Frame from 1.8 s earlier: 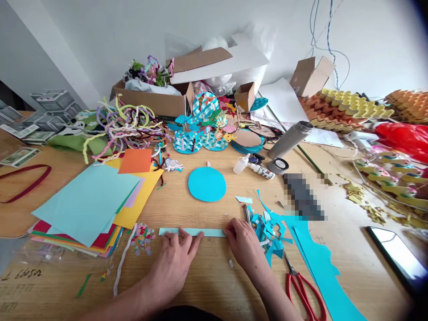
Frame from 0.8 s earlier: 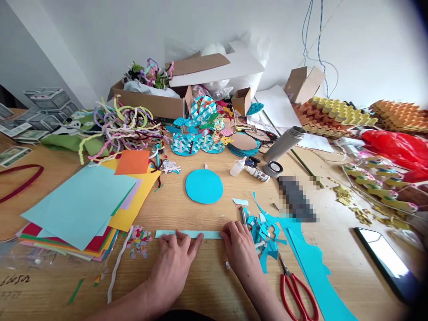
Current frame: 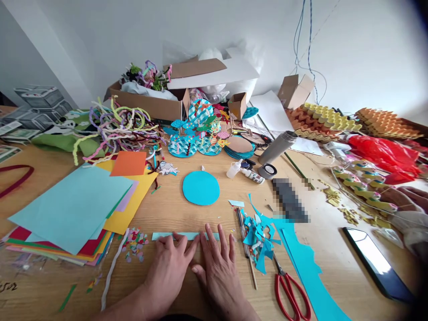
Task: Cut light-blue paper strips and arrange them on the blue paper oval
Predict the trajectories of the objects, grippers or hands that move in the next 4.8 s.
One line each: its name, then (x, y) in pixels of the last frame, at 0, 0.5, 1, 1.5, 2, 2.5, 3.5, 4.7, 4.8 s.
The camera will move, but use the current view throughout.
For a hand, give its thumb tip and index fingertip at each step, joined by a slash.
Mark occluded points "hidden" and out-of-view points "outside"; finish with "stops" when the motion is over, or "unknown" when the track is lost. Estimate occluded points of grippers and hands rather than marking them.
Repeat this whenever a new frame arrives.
light-blue folded paper strip: (191, 236) (191, 236) (190, 236) (189, 236) (184, 236) (184, 237) (188, 241) (188, 203) (187, 200)
left hand: (185, 257)/(196, 236) (179, 254)/(196, 236) (192, 260)/(197, 236) (176, 255)/(181, 236) (153, 253)/(164, 236) (143, 248)/(155, 238) (150, 236)/(160, 217) (175, 207)/(171, 195) (190, 214)/(185, 203)
right hand: (194, 263)/(199, 235) (218, 256)/(221, 234) (191, 267)/(198, 236) (193, 265)/(199, 235) (194, 264)/(199, 236) (201, 258)/(198, 235) (223, 246)/(217, 250) (210, 231)/(208, 234) (208, 230)/(205, 232)

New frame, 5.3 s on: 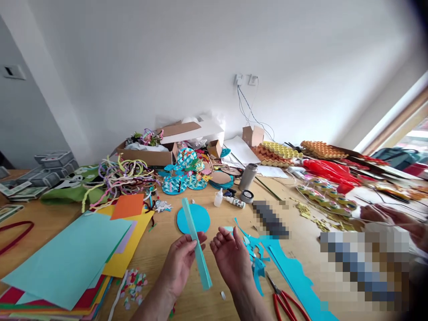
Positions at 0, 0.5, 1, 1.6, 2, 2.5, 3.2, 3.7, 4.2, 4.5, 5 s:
light-blue folded paper strip: (197, 244) (203, 252) (204, 256) (207, 261) (208, 261) (210, 266) (208, 263) (212, 266) (211, 259) (210, 261) (206, 256)
left hand: (198, 240)/(200, 239) (204, 249)/(205, 246) (204, 251)/(206, 248) (207, 256)/(208, 255) (208, 257)/(208, 256) (211, 260)/(211, 259) (209, 259)/(208, 257) (213, 263)/(214, 261) (213, 260)/(212, 261) (214, 261)/(212, 264) (210, 256)/(209, 259)
right hand: (235, 226)/(222, 231) (237, 239)/(228, 240) (244, 244)/(235, 246) (253, 247)/(241, 251) (255, 249)/(244, 252) (258, 247)/(247, 251) (233, 263)/(233, 258) (227, 269)/(224, 272) (227, 293)/(224, 299) (224, 290)/(224, 301) (249, 265)/(244, 269)

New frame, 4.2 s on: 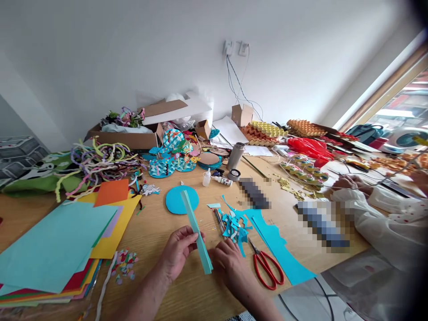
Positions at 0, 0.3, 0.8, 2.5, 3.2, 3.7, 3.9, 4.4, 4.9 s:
light-blue folded paper strip: (197, 233) (197, 234) (193, 231) (192, 250) (191, 232) (189, 231) (188, 230) (196, 231) (199, 211)
red-handled scissors: (263, 262) (263, 262) (263, 262) (263, 262) (259, 260) (261, 261) (269, 261) (222, 239) (219, 231)
left hand: (199, 234)/(199, 235) (200, 234)/(199, 237) (196, 230)/(196, 233) (174, 215)/(178, 218) (189, 225)/(187, 226) (187, 223)/(185, 223) (187, 222)/(185, 223) (193, 217)/(194, 216) (211, 211)/(206, 206)
right hand: (213, 258)/(211, 264) (211, 256)/(210, 264) (233, 234)/(229, 237) unknown

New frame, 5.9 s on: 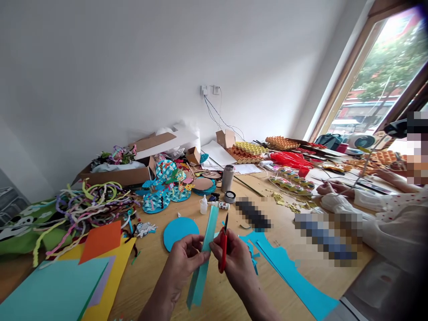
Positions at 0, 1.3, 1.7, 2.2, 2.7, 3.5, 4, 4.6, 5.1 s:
light-blue folded paper strip: (204, 256) (203, 263) (204, 250) (185, 234) (183, 251) (182, 228) (186, 228) stops
red-handled scissors: (223, 243) (239, 218) (245, 212) (204, 256) (201, 275) (210, 267) (212, 292) stops
left hand: (212, 250)/(209, 241) (212, 257)/(206, 250) (209, 258)/(206, 255) (195, 234)/(191, 231) (179, 225)/(176, 228) (194, 240)/(192, 239) (198, 240)/(195, 237) stops
right hand: (208, 243)/(217, 246) (224, 216)/(230, 217) (232, 206)/(231, 209) (191, 260)/(199, 255) (193, 286)/(203, 280) (203, 261)/(204, 269) (204, 284)/(202, 304) (206, 281)/(204, 306) (206, 281)/(205, 305)

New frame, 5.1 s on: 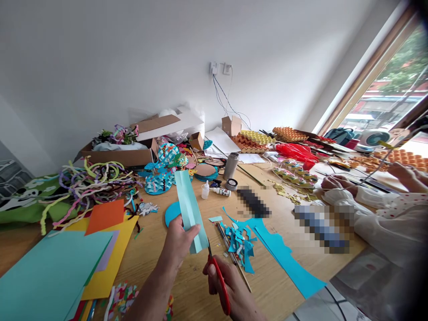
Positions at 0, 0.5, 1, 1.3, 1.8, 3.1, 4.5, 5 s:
light-blue folded paper strip: (191, 211) (191, 212) (192, 212) (194, 213) (195, 214) (202, 219) (205, 222) (203, 223)
left hand: (203, 224)/(200, 221) (203, 224)/(200, 221) (205, 228)/(201, 222) (206, 230)/(203, 224) (206, 231)/(203, 223) (212, 237)/(207, 231) (215, 240)/(209, 235) (212, 230)/(207, 230)

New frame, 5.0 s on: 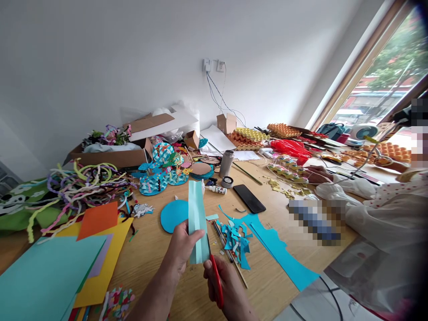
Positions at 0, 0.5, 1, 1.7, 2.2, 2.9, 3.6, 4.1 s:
light-blue folded paper strip: (197, 222) (200, 226) (201, 227) (203, 228) (197, 238) (199, 241) (201, 243) (196, 247)
right hand: (205, 257)/(205, 276) (210, 252)/(204, 274) (211, 253)/(205, 276) (212, 252)/(207, 273) (207, 257)/(203, 280) (210, 254)/(207, 283) (211, 253)/(207, 282) (207, 258)/(203, 287)

